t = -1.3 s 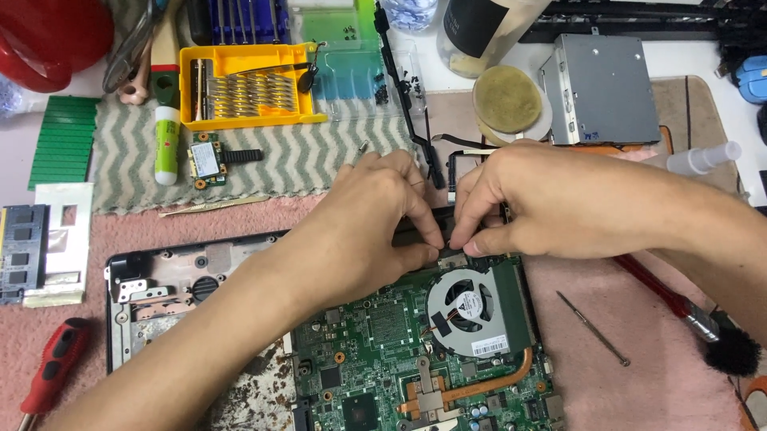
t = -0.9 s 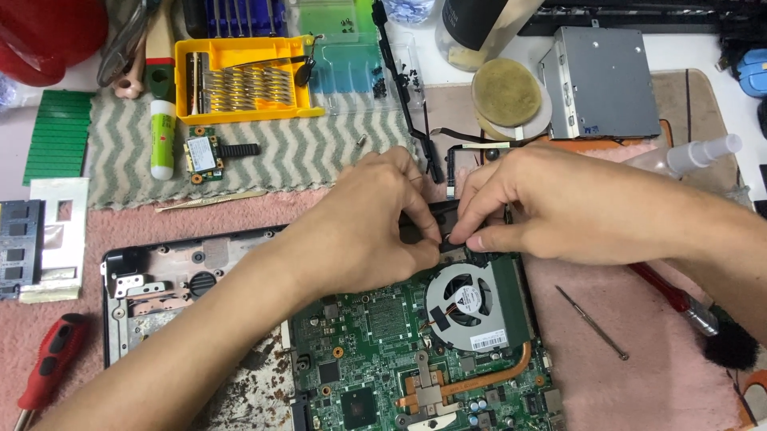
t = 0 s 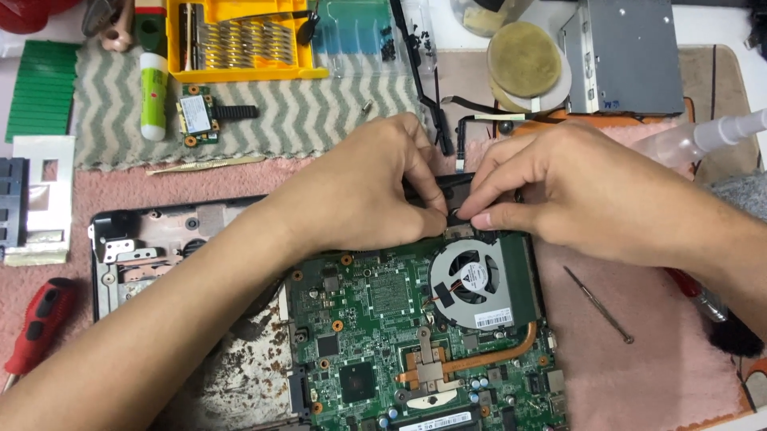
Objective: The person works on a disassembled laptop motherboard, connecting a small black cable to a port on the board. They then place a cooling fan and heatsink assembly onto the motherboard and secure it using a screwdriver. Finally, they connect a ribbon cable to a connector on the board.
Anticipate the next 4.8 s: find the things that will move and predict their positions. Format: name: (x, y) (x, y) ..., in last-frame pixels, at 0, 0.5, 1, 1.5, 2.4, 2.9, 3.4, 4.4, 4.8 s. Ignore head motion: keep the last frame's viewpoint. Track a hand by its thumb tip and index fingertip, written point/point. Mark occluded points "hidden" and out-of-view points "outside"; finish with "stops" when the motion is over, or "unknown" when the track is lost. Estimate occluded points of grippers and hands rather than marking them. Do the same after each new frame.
left hand: (441, 226)/(449, 224) (434, 220)/(452, 223) (437, 227)/(448, 223) (451, 234)/(446, 226) (442, 233)/(454, 219) (453, 240)/(465, 220) (446, 230)/(460, 212) (442, 237)/(453, 222) (441, 236)/(456, 228)
right hand: (476, 230)/(455, 220) (475, 227)/(456, 219) (476, 227)/(455, 218) (485, 228)/(456, 222) (490, 230)/(455, 220) (482, 223)/(463, 223) (470, 244)/(458, 224) (479, 218)/(470, 216) (575, 219)/(559, 210)

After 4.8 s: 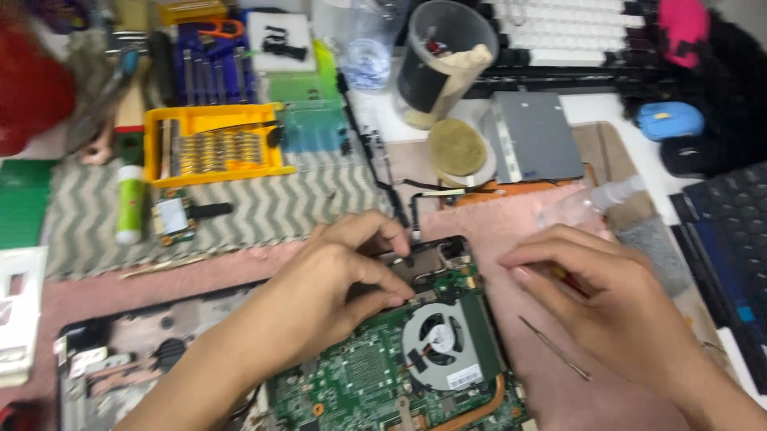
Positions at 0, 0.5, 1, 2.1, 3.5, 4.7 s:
small silver precision screwdriver: (555, 348) (562, 334) (481, 211) (444, 239) (426, 245) (443, 236)
left hand: (406, 310)/(418, 302) (417, 315)/(426, 277) (431, 386)/(429, 276) (400, 358)/(406, 282) (428, 368)/(398, 279) (413, 359)/(404, 289)
right hand: (515, 282)/(502, 275) (581, 355)/(562, 338) (489, 227)/(472, 209) (440, 233)/(440, 226) (419, 238)/(423, 238) (436, 231)/(439, 233)

